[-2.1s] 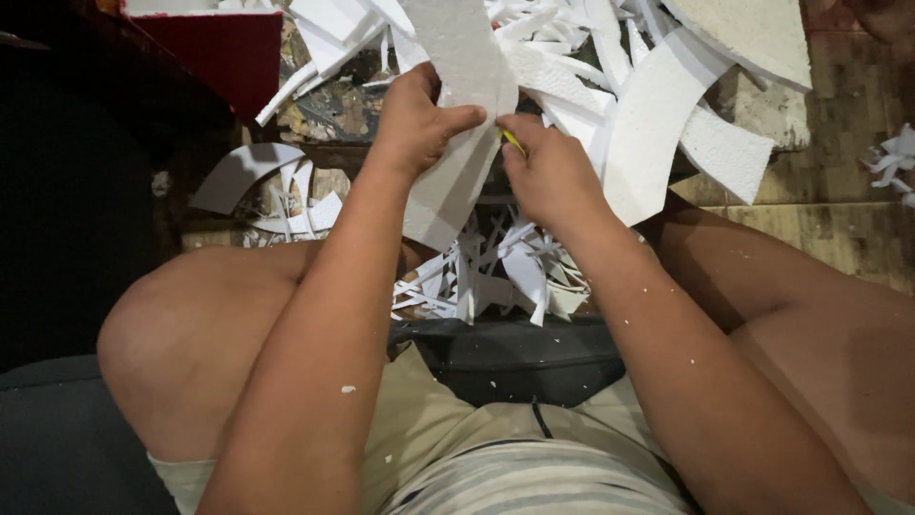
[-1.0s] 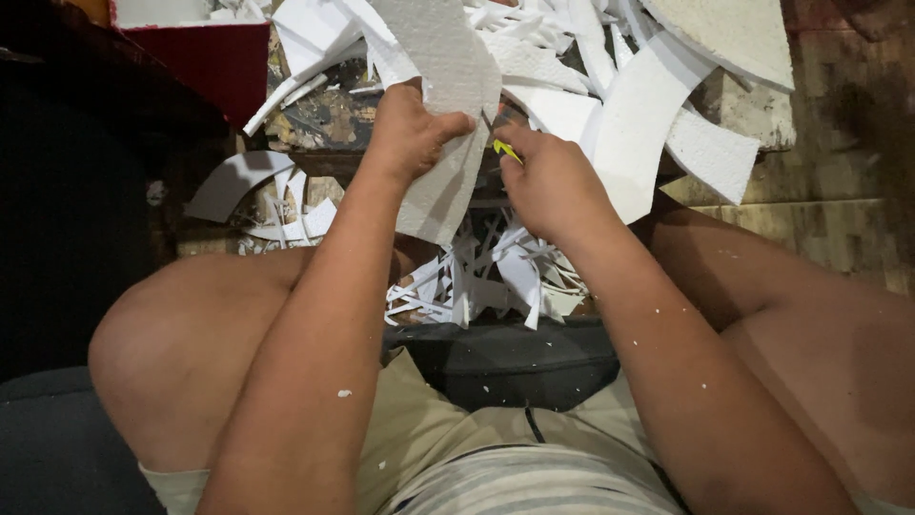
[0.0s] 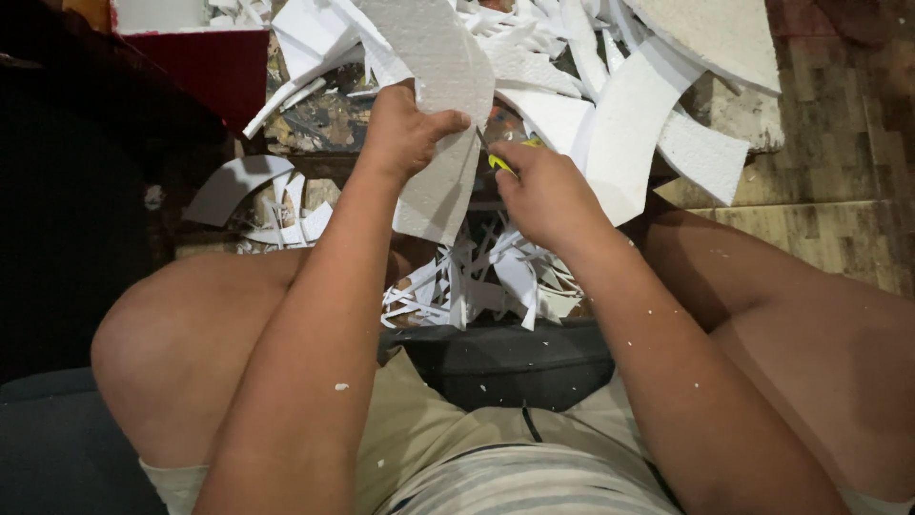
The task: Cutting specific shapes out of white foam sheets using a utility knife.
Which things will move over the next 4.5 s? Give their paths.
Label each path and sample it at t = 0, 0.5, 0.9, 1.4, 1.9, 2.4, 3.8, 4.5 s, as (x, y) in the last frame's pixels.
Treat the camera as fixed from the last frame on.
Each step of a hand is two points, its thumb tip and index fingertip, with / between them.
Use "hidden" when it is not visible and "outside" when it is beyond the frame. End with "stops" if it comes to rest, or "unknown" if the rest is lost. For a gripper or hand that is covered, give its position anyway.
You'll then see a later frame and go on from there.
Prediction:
curved white foam piece: (448, 74) (444, 75) (435, 45) (444, 54) (446, 63) (446, 64) (421, 37) (441, 37)
yellow utility knife: (497, 163) (492, 162) (499, 126) (510, 134) (503, 136) (501, 140) (500, 116) (507, 107)
left hand: (470, 118)/(441, 106) (473, 117)/(446, 104) (467, 125)/(446, 93) (461, 110)/(449, 97) (461, 111)/(441, 96) (463, 110)/(439, 93) (463, 109)/(431, 96) (465, 101)/(453, 85)
right hand: (503, 171)/(492, 146) (492, 168)/(483, 143) (499, 139)/(490, 106) (516, 147)/(500, 122) (510, 144)/(491, 119) (504, 148)/(490, 122) (500, 125)/(493, 96) (509, 118)/(493, 91)

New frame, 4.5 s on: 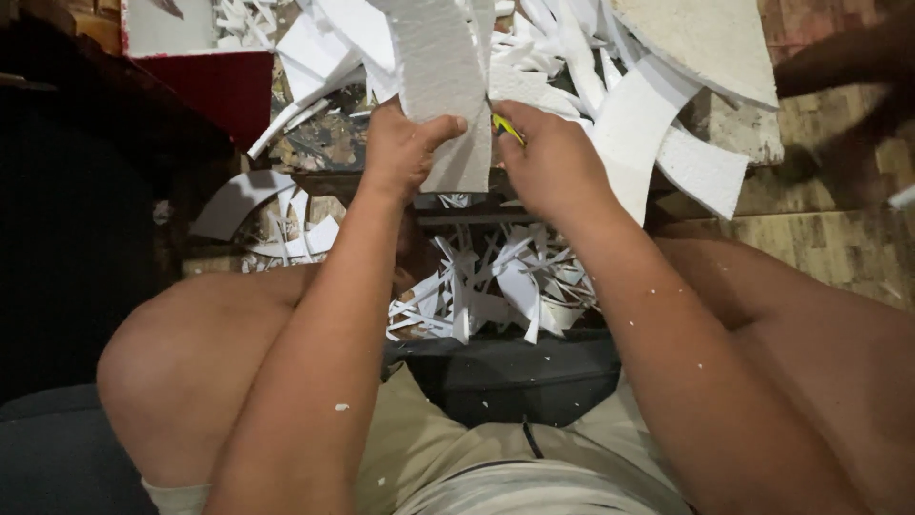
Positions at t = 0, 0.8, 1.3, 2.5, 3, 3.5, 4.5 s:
yellow utility knife: (506, 127) (505, 136) (512, 151) (508, 165) (504, 164) (499, 162) (499, 171)
left hand: (464, 121)/(453, 105) (467, 122)/(440, 120) (466, 122)/(430, 141) (465, 120)/(448, 121) (465, 120)/(445, 105) (464, 121)/(451, 103) (455, 118)/(437, 95)
right hand: (508, 138)/(491, 112) (507, 146)/(492, 121) (516, 160)/(502, 136) (517, 176)/(501, 152) (510, 173)/(495, 151) (504, 171)/(493, 148) (501, 179)/(488, 155)

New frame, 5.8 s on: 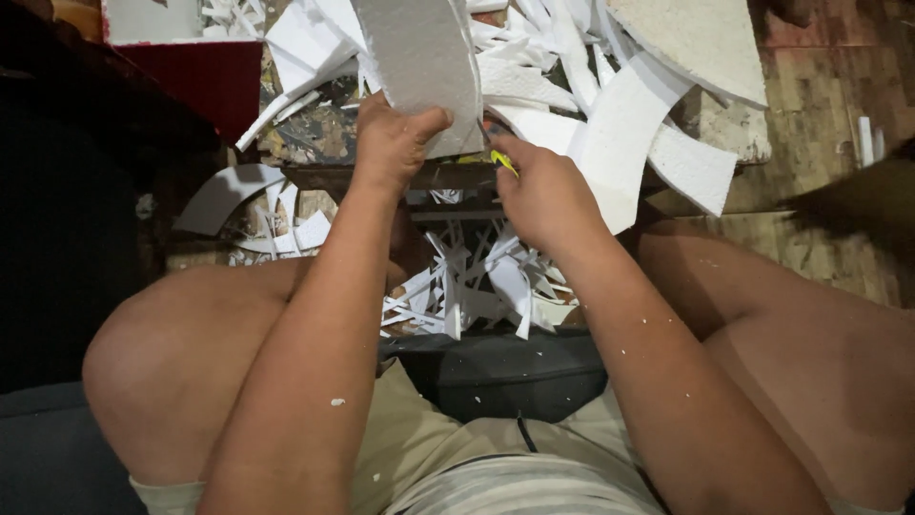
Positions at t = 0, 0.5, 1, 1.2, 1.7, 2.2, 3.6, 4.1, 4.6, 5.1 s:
curved white foam piece: (422, 40) (420, 42) (420, 40) (418, 40) (418, 38) (417, 36) (388, 26) (389, 17) (394, 10) (403, 16)
yellow utility knife: (502, 160) (494, 155) (496, 163) (494, 161) (487, 156) (489, 165) (512, 127) (500, 145) (501, 136) (491, 136)
left hand: (451, 112)/(422, 95) (449, 113)/(414, 91) (447, 114)/(419, 96) (449, 115)/(427, 95) (450, 115)/(432, 95) (447, 115)/(431, 96) (442, 154)/(423, 132) (454, 136)/(425, 124) (462, 110)/(432, 102) (464, 112)/(438, 101)
right hand: (506, 171)/(491, 140) (497, 165)/(485, 136) (502, 174)/(492, 150) (499, 172)/(489, 147) (490, 168)/(481, 137) (496, 181)/(488, 151) (524, 146)/(513, 111) (500, 162)/(489, 123) (503, 156)/(487, 108) (495, 159)/(483, 114)

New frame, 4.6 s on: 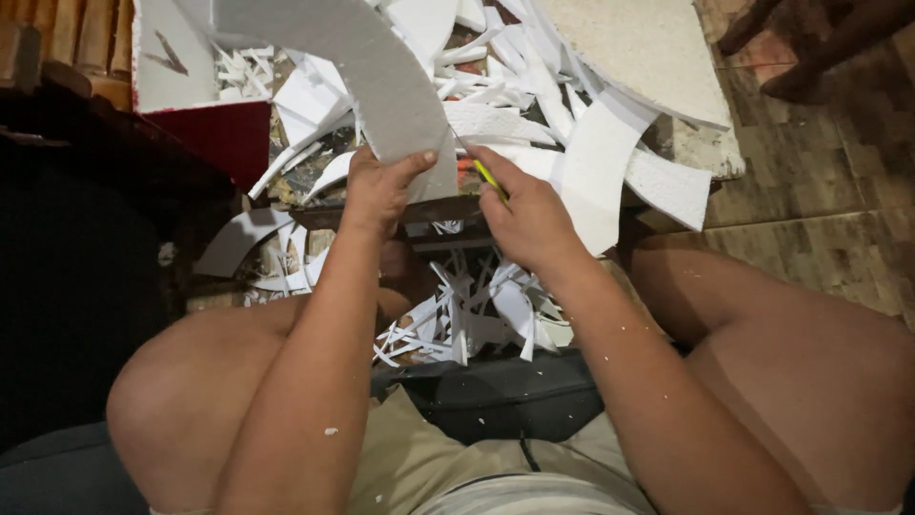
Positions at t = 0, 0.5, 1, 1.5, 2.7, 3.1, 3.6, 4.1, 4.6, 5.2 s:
curved white foam piece: (383, 72) (391, 76) (394, 81) (395, 80) (397, 82) (396, 84) (397, 85) (396, 85) (399, 66) (503, 140)
yellow utility knife: (483, 172) (475, 172) (471, 158) (471, 162) (470, 163) (467, 160) (471, 167) (474, 187) (530, 153) (569, 144)
left hand: (448, 151)/(421, 146) (450, 153)/(427, 145) (448, 155)/(424, 146) (448, 150)/(426, 143) (446, 152)/(425, 145) (447, 151)/(424, 143) (448, 152)/(426, 142) (449, 150)/(425, 144) (446, 176)/(420, 155) (465, 275)/(460, 225)
right hand: (486, 189)/(469, 148) (480, 193)/(467, 153) (478, 179)/(464, 142) (476, 184)/(465, 148) (473, 184)/(461, 148) (469, 180)/(456, 145) (470, 179)/(460, 145) (473, 197)/(460, 164) (526, 157)/(526, 123) (542, 131)/(541, 147)

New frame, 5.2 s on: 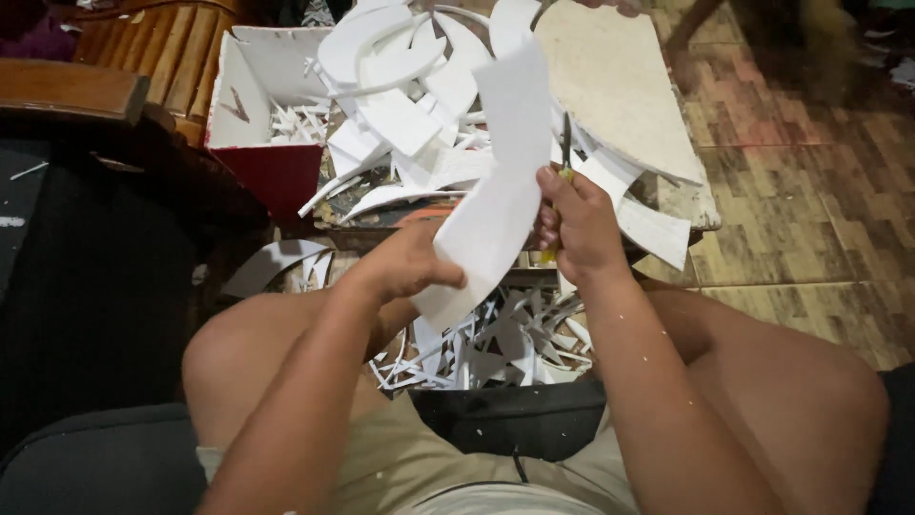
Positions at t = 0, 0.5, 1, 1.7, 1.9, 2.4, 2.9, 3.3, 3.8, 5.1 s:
curved white foam piece: (512, 175) (454, 159) (365, 174) (437, 123) stops
yellow utility knife: (563, 180) (543, 219) (529, 226) (508, 212) (506, 206) (468, 198) (463, 193) stops
left hand: (475, 280)/(473, 243) (373, 212)/(352, 179) (385, 195)/(366, 182) (449, 197)/(439, 185) stops
right hand: (542, 168)/(542, 182) (535, 179)/(537, 195) (507, 213)/(508, 228) (487, 217)/(491, 210) (495, 219)/(501, 195) (474, 217)/(472, 192) (471, 219)/(469, 194) (472, 218)/(471, 195) (472, 218)/(472, 194) (462, 212)/(463, 196)

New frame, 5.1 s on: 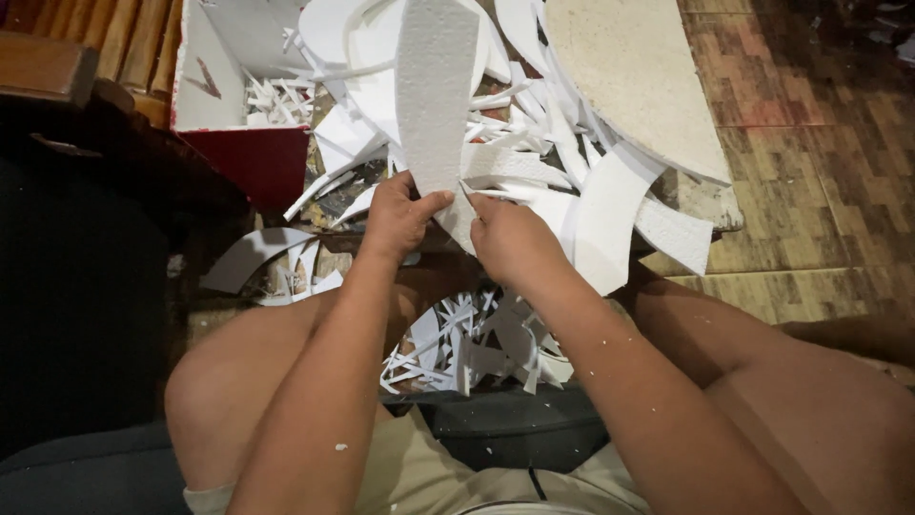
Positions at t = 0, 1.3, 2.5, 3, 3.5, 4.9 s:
yellow utility knife: (470, 199) (488, 204) (487, 206) (488, 196) (485, 199) (480, 201)
right hand: (472, 221)/(471, 199) (497, 222)/(491, 194) (492, 219)/(484, 199) (490, 207)/(478, 185) (490, 211)/(481, 192) (484, 212)/(478, 196)

